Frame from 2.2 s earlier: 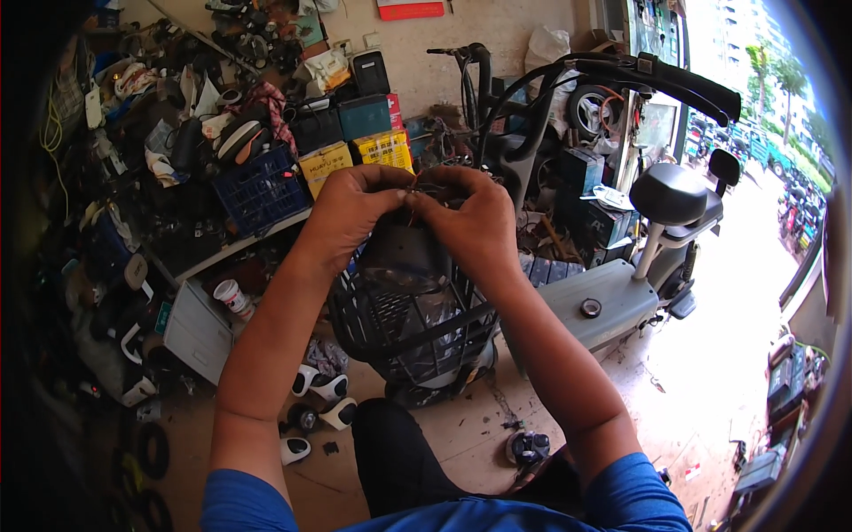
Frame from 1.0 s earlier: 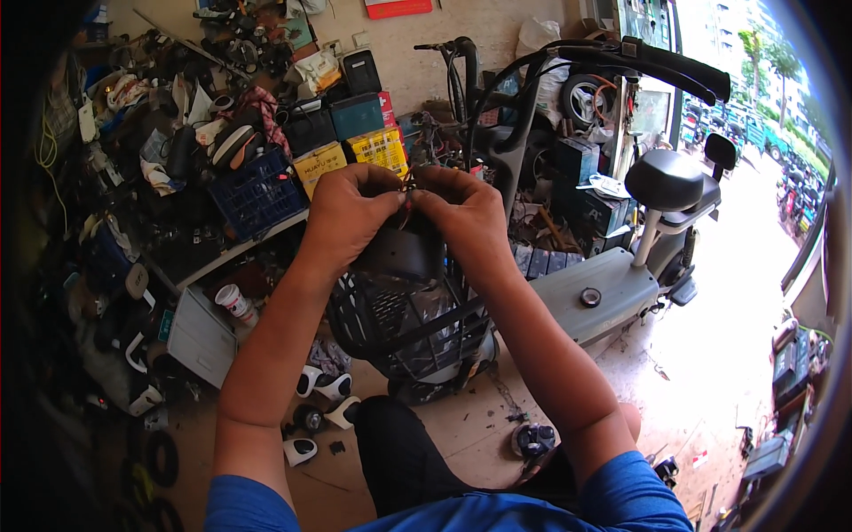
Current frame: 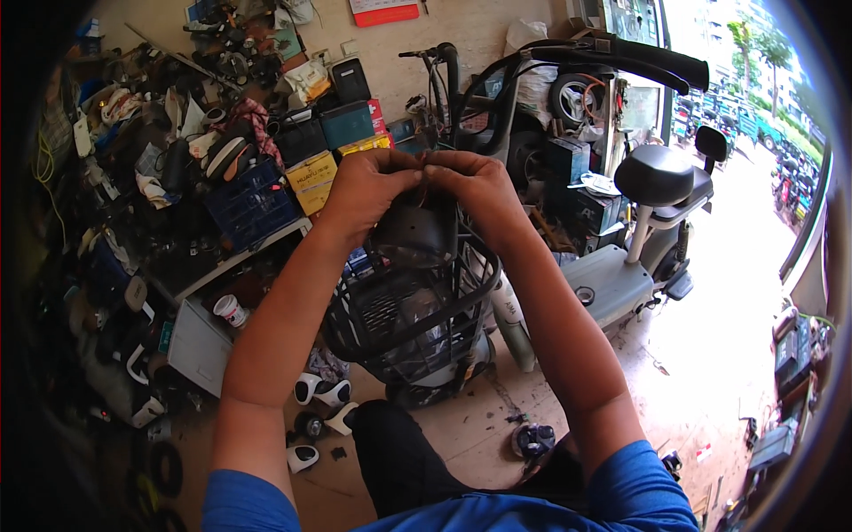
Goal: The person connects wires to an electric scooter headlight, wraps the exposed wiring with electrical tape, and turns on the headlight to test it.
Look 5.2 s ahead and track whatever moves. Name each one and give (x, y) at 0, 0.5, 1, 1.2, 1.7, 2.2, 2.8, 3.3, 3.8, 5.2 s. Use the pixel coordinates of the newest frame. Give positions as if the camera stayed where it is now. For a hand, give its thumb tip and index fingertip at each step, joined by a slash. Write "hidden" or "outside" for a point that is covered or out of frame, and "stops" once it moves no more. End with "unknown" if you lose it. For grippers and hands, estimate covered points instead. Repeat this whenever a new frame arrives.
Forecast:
black round headlight with wires: (411, 233) (418, 237) (424, 235) (422, 235) (422, 236) (424, 238) (423, 238) (425, 234) stops
left hand: (421, 175)/(420, 169) (419, 184)/(417, 176) (429, 186)/(426, 177) (426, 184)/(425, 176) (429, 184)/(428, 177) (430, 185)/(423, 176) (435, 182)/(434, 172) (436, 173)/(439, 169) (436, 175)/(441, 170) (443, 175)/(447, 166)
right hand: (431, 170)/(426, 163) (430, 177)/(432, 175) (437, 175)/(441, 169) (441, 181)/(441, 176) (443, 183)/(445, 176) (438, 181)/(442, 179) (458, 178)/(449, 174) (472, 169)/(467, 160) (450, 161)/(461, 143) (468, 162)/(464, 159)

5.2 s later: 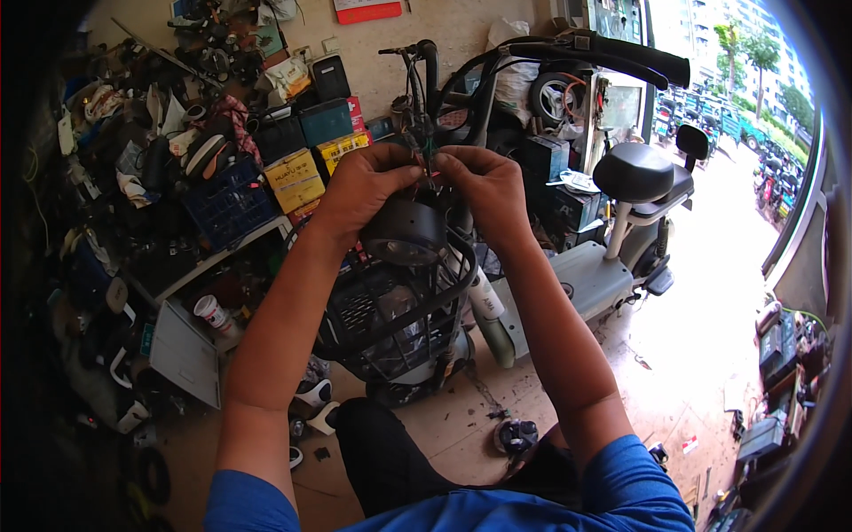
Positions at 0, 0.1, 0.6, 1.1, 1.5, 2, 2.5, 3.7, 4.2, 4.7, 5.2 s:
left hand: (418, 171)/(422, 162) (420, 172)/(422, 162) (435, 170)/(434, 162) (428, 169)/(428, 163) (426, 169)/(429, 160) (419, 170)/(424, 159) (419, 173)/(424, 162) (418, 172)/(422, 164) (420, 173)/(423, 162) (427, 173)/(428, 167) (430, 182)/(434, 174)
right hand: (443, 158)/(439, 155) (438, 163)/(434, 160) (441, 172)/(437, 167) (442, 175)/(438, 169) (442, 177)/(438, 167) (431, 174)/(427, 165) (433, 169)/(430, 160) (437, 181)/(439, 171) (437, 179)/(438, 173) (441, 178)/(444, 175) (445, 170)/(443, 173)

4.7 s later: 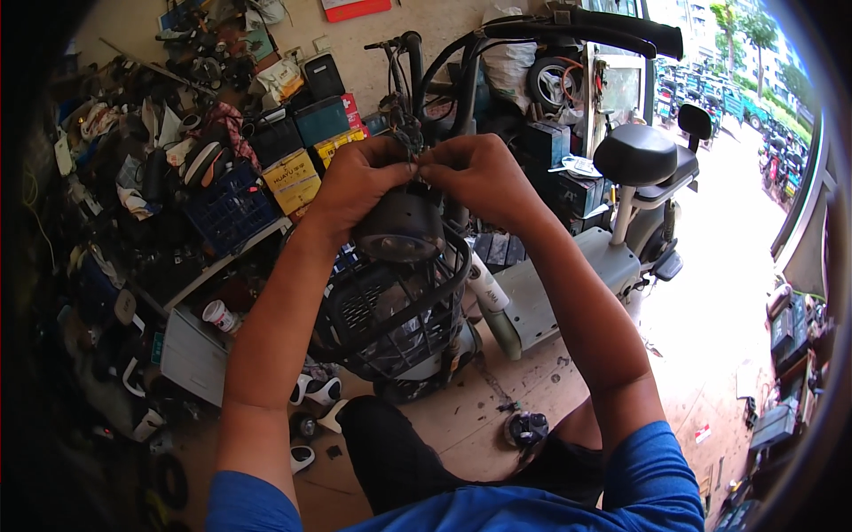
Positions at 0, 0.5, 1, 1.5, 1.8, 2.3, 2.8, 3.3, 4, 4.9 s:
black round headlight with wires: (399, 229) (401, 231) (399, 232) (400, 230) (399, 230) (436, 230) (437, 227) (402, 226) stops
left hand: (414, 168)/(415, 161) (417, 177)/(421, 168) (417, 179)/(420, 161) (417, 177)/(422, 157) (418, 181)/(423, 154) (430, 171)/(432, 160) (428, 170)/(432, 159) (398, 165)/(402, 156) (409, 161)/(416, 163) (405, 159)/(412, 164)
right hand: (428, 172)/(433, 168) (432, 163)/(432, 166) (429, 161)/(428, 169) (427, 161)/(424, 170) (428, 160)/(425, 168) (443, 158)/(439, 165) (441, 161)/(443, 160) (414, 162)/(419, 161) (428, 159)/(426, 173) (441, 163)/(421, 146)

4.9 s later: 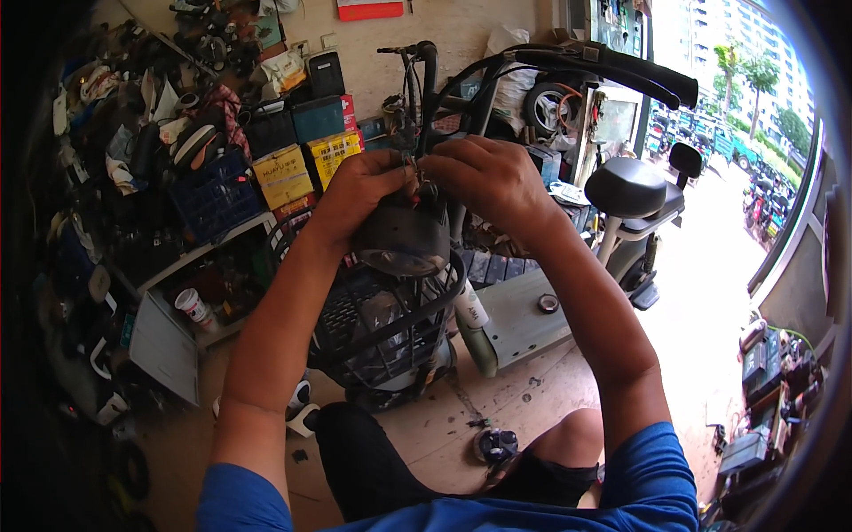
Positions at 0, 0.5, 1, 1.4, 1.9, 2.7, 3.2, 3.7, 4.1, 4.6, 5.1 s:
black round headlight with wires: (402, 239) (398, 241) (398, 244) (397, 242) (397, 244) (396, 250) (396, 250) (395, 254) (396, 255) (396, 255) (398, 264)
left hand: (411, 169)/(417, 175) (405, 170)/(413, 172) (404, 170)/(410, 178) (404, 170)/(411, 177) (404, 171)/(411, 174) (403, 174)/(411, 180) (402, 176)/(410, 183) (401, 184)/(408, 182) stops
right hand: (448, 178)/(432, 159) (436, 174)/(418, 161) (428, 170)/(432, 180) (439, 175)/(419, 160) (423, 165)/(426, 175) (418, 170)/(421, 185) (432, 183)/(415, 165) (428, 174)/(432, 176) (437, 183)/(415, 169) (418, 164)/(428, 187) (426, 198)/(429, 199)

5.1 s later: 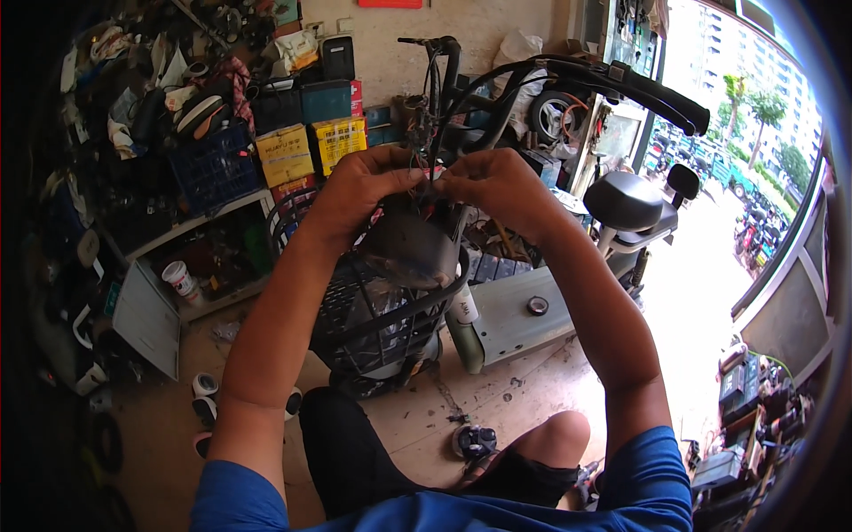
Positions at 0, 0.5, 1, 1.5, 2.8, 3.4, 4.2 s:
left hand: (418, 169)/(426, 170) (423, 183)/(414, 176) (415, 178)/(416, 175) (420, 181)/(419, 174) (416, 183)/(415, 170) (418, 185)/(411, 171) (411, 187)/(404, 181)
right hand: (443, 186)/(444, 188) (450, 182)/(448, 175) (438, 176)/(435, 171) (440, 170)/(433, 152) (449, 175)/(441, 166) (440, 169)/(444, 147) (429, 171)/(431, 145)

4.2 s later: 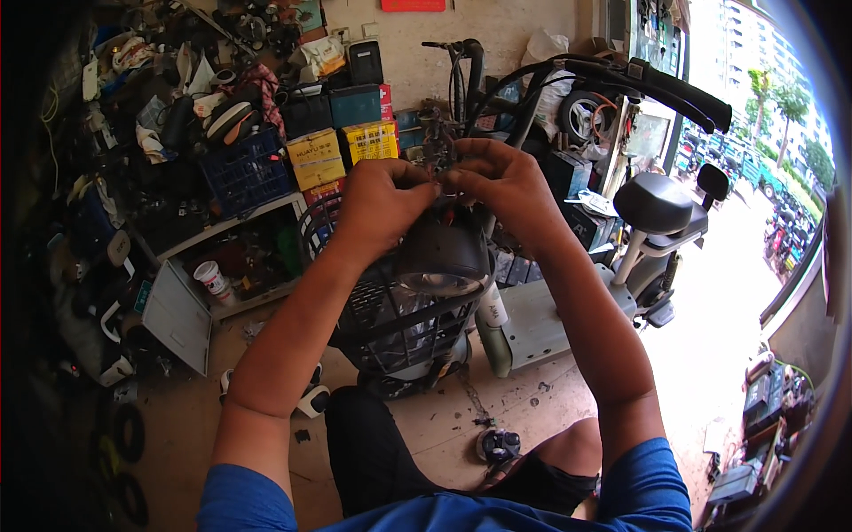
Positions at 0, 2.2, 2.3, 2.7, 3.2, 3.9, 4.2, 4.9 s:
black round headlight with wires: (441, 258) (433, 263) (435, 263) (403, 238) (391, 227) (411, 275) (449, 279) (438, 276)
roll of black electrical tape: (566, 309) (566, 309) (566, 309) (566, 309) (564, 302) (567, 233) (497, 207) (457, 199)
left hand: (437, 192)/(430, 186) (440, 179)/(436, 177) (438, 182)/(440, 179) (421, 152)/(419, 155) (399, 152)/(401, 151) (411, 183)/(421, 182) (448, 209)/(458, 202) (439, 213)/(440, 191)
right hand: (454, 176)/(456, 149) (515, 312)/(531, 262) (502, 319)/(527, 256) (450, 291)/(464, 232) (564, 292)/(576, 285) (575, 240)/(568, 240) (512, 225)/(505, 206) (476, 205)/(470, 202)

